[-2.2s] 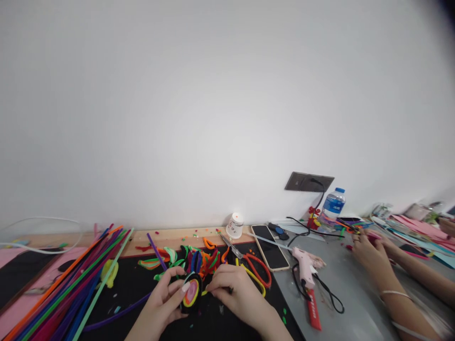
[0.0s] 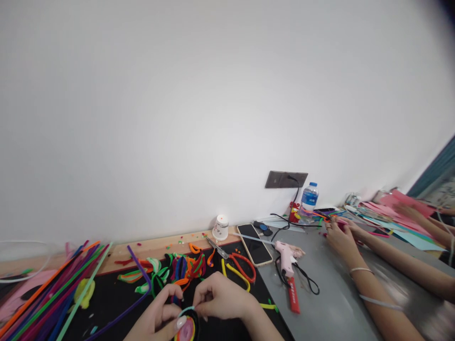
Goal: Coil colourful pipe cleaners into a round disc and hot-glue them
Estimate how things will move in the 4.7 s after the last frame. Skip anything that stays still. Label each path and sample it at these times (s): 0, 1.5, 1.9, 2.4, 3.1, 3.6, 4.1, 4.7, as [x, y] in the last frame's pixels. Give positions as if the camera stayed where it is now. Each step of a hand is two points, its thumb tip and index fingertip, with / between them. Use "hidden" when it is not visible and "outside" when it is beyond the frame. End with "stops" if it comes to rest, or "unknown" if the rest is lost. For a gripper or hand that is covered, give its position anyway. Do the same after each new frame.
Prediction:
multicoloured coiled pipe cleaner disc: [186, 328] [178, 296] [176, 293] [177, 298] [179, 302] [179, 302] [181, 304] [182, 306]
long yellow pipe cleaner: [269, 307] [234, 285] [228, 291] [221, 300] [222, 306] [219, 309] [221, 312] [223, 314]
left hand: [185, 313]/[183, 304] [176, 292]/[171, 284] [170, 290]/[166, 282] [170, 291]/[168, 288] [172, 298]/[177, 291] [174, 301]/[179, 294] [176, 302]/[182, 295] [174, 306]/[183, 293]
right hand: [197, 316]/[195, 318] [224, 245]/[212, 252] [220, 251]/[220, 244] [204, 277]/[204, 271] [204, 286]/[198, 282] [197, 290]/[199, 288] [198, 292]/[198, 291] [199, 295]/[199, 295]

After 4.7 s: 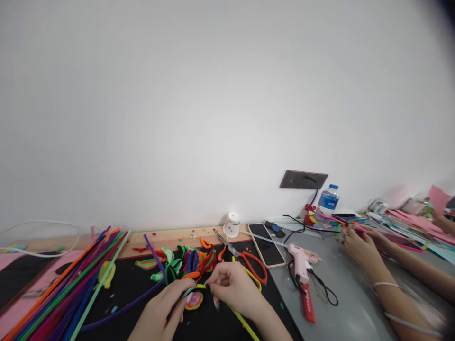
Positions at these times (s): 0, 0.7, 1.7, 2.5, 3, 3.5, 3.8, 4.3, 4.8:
multicoloured coiled pipe cleaner disc: [194, 299] [193, 302] [188, 290] [186, 287] [189, 287] [191, 288] [191, 287] stops
long yellow pipe cleaner: [234, 313] [235, 313] [226, 302] [209, 305] [204, 301] [204, 300] [203, 297] stops
left hand: [187, 298]/[196, 287] [187, 297]/[195, 289] [184, 283]/[179, 275] [183, 280]/[175, 272] [185, 280]/[176, 273] [187, 282]/[177, 273] stops
right hand: [211, 291]/[211, 291] [214, 294]/[204, 289] [215, 295]/[212, 285] [207, 312]/[209, 300] [204, 317]/[206, 307] [202, 317]/[196, 308] [202, 314]/[197, 299] [203, 312]/[202, 294] [202, 309]/[199, 290]

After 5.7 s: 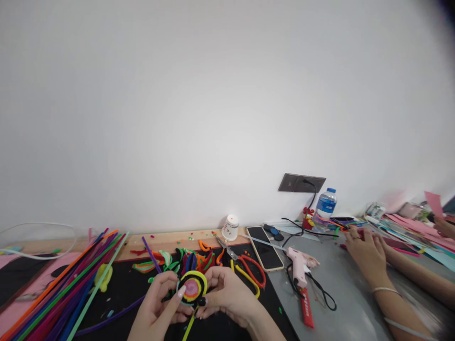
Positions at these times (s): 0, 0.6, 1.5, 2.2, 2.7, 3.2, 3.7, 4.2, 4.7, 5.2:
long yellow pipe cleaner: [203, 294] [203, 290] [202, 291] [203, 289] [202, 287] [203, 289] [203, 287] [203, 283] [208, 293] [212, 296]
left hand: [187, 285]/[175, 279] [187, 290]/[176, 283] [185, 291]/[178, 284] [188, 290]/[180, 284] [186, 290]/[180, 299] [187, 298]/[180, 306] [187, 295]/[180, 303] [186, 290]/[176, 295] [183, 285]/[169, 278] [183, 283]/[169, 277]
right hand: [200, 308]/[203, 287] [198, 294]/[205, 284] [197, 293]/[205, 286] [197, 291]/[207, 283] [201, 290]/[204, 284] [207, 291]/[202, 286] [205, 288]/[202, 285] [197, 291]/[203, 284] [199, 287]/[207, 277] [205, 283]/[211, 289]

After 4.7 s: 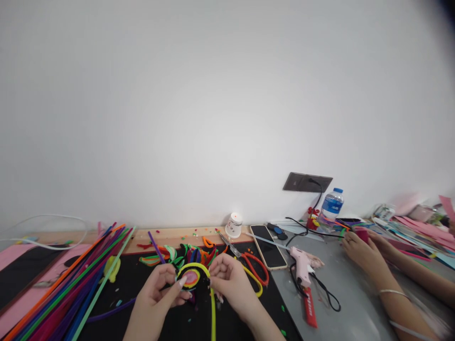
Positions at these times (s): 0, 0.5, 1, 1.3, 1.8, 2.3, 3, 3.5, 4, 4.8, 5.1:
long yellow pipe cleaner: [212, 289] [216, 291] [215, 294] [218, 296] [217, 294] [212, 295] [209, 292] stops
left hand: [188, 279]/[174, 272] [188, 278]/[174, 271] [189, 280]/[175, 273] [189, 279]/[174, 273] [188, 277]/[174, 273] [189, 278]/[174, 272] [190, 278]/[175, 262] [188, 279]/[183, 265] [191, 281]/[184, 263] [197, 284]/[185, 263] [199, 283]/[188, 265]
right hand: [204, 282]/[211, 273] [209, 279]/[215, 285] [209, 284]/[216, 288] [212, 283]/[217, 286] [210, 283]/[216, 288] [208, 286]/[214, 289] [206, 285]/[211, 289] [206, 285]/[209, 289] [206, 285]/[206, 282] stops

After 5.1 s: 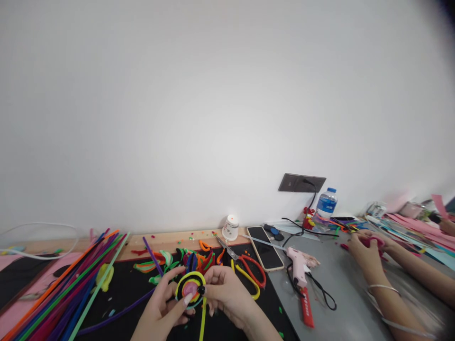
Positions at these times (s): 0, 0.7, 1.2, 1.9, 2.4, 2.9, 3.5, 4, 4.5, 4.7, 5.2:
multicoloured coiled pipe cleaner disc: [191, 290] [191, 289] [191, 290] [187, 305] [187, 306] [188, 309] [188, 310] [188, 308] [191, 322] [193, 337] [186, 308]
long yellow pipe cleaner: [205, 297] [204, 296] [204, 296] [205, 308] [227, 294] [223, 268] [225, 266] [228, 266] [228, 263] [226, 262] [223, 258]
left hand: [194, 288]/[184, 270] [193, 291]/[181, 271] [194, 294]/[181, 272] [189, 295]/[194, 285] [188, 294]/[189, 286] [188, 296]/[186, 286] [189, 298]/[186, 298] [189, 298]/[184, 292] [194, 310]/[189, 313] [197, 323]/[192, 326] [190, 297]/[183, 295]
right hand: [199, 289]/[204, 286] [202, 284]/[203, 288] [203, 285]/[202, 291] [196, 300]/[199, 302] [211, 276]/[205, 277] [213, 268]/[210, 273] [215, 266]/[211, 270] [213, 269]/[217, 273] [216, 266]/[220, 273] [214, 268]/[219, 274] [218, 259]/[218, 263]

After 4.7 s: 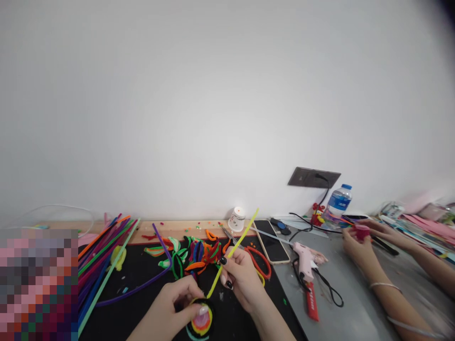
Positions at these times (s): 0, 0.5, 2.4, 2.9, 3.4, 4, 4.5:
multicoloured coiled pipe cleaner disc: [200, 319] [194, 292] [189, 276] [197, 289] [202, 300] stops
long yellow pipe cleaner: [232, 252] [230, 248] [195, 216] [214, 226] [225, 234] [227, 236] [230, 237]
pink hot glue gun: [306, 259] [306, 259] [289, 247] [246, 270] [243, 276] stops
left hand: [204, 307]/[199, 309] [198, 282]/[190, 280] [188, 266]/[179, 260] [196, 275]/[192, 270] [202, 284]/[198, 277] stops
right hand: [221, 257]/[226, 263] [225, 248]/[225, 252] [283, 258]/[278, 250] [248, 276]/[239, 282] [244, 284]/[234, 287] [242, 286]/[234, 290] [242, 287]/[234, 291]

